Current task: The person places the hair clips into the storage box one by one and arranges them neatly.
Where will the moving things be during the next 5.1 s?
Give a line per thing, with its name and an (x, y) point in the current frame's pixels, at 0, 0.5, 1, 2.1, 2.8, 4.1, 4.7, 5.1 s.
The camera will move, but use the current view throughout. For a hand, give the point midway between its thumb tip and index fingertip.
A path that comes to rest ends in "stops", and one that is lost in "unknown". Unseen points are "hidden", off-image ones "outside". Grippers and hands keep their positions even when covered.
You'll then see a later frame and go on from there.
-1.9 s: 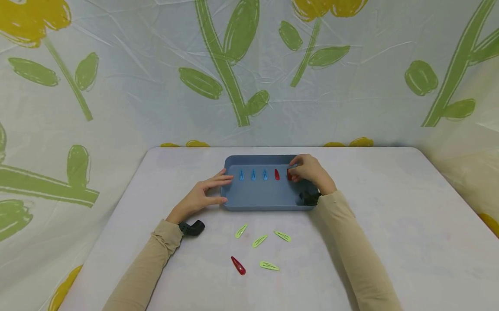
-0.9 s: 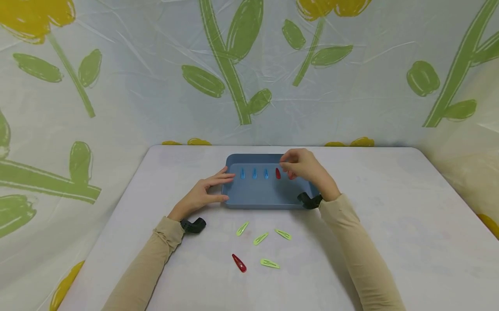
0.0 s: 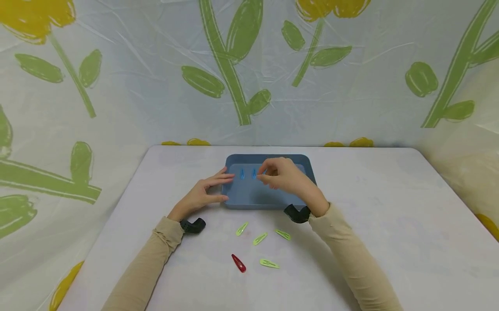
light green hair clip: (242, 229) (242, 229) (242, 229) (239, 233) (239, 232) (230, 228) (229, 200) (235, 185)
right hand: (258, 179) (247, 205) (242, 222) (240, 228) (240, 228) (229, 230) (228, 200) (235, 187)

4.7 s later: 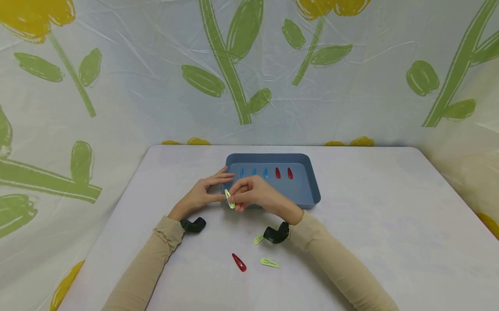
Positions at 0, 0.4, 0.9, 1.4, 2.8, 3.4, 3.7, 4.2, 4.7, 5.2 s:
light green hair clip: (229, 200) (235, 185) (243, 170) (246, 171) (244, 187) stops
right hand: (229, 200) (235, 186) (244, 171) (245, 170) (243, 184) (244, 186) (244, 186) (244, 187) (245, 173) (253, 169)

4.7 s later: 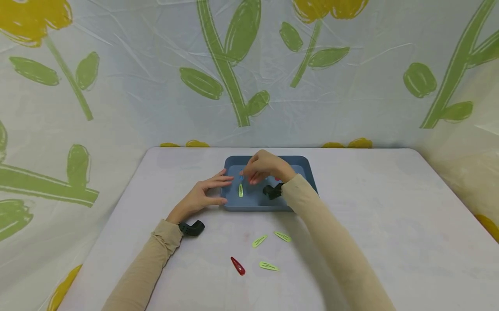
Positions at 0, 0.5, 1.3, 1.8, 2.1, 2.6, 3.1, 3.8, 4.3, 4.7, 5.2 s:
light green hair clip: (282, 237) (282, 237) (282, 237) (282, 237) (282, 237) (282, 236) (281, 236) (281, 235) (280, 234) (279, 228) (273, 220)
right hand: (244, 175) (251, 171) (275, 208) (284, 228) (284, 234) (283, 236) (282, 238) (281, 238) (280, 237) (281, 232) (275, 222)

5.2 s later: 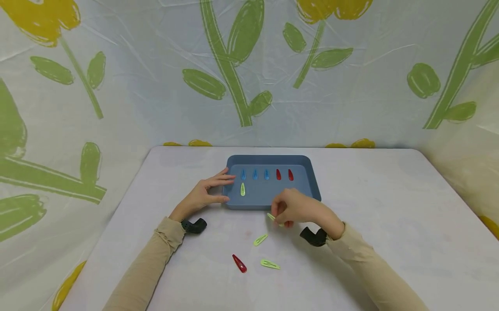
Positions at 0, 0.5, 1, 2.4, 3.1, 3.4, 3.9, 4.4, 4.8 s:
light green hair clip: (275, 220) (268, 208) (263, 198) (255, 159) (256, 173) (254, 176) (251, 180) (252, 184) (255, 186)
right hand: (277, 223) (270, 213) (265, 202) (256, 159) (257, 173) (256, 176) (252, 179) (253, 183) (255, 186)

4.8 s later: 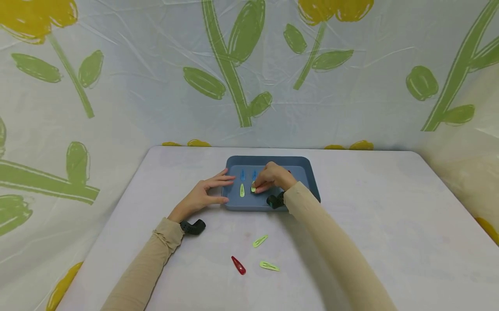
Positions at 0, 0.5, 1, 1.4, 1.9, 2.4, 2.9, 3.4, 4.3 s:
right hand: (254, 187) (255, 188) (255, 191) (255, 191) (256, 191) (257, 186) (257, 184) (262, 204) (264, 235)

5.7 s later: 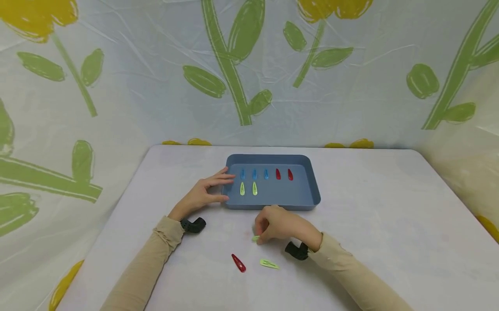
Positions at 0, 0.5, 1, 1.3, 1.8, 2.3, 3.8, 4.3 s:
light green hair clip: (258, 238) (261, 231) (258, 225) (257, 221) (259, 214) (261, 204) (268, 170) (269, 170)
right hand: (260, 242) (262, 238) (260, 236) (257, 231) (256, 216) (257, 206) (268, 168) (268, 168)

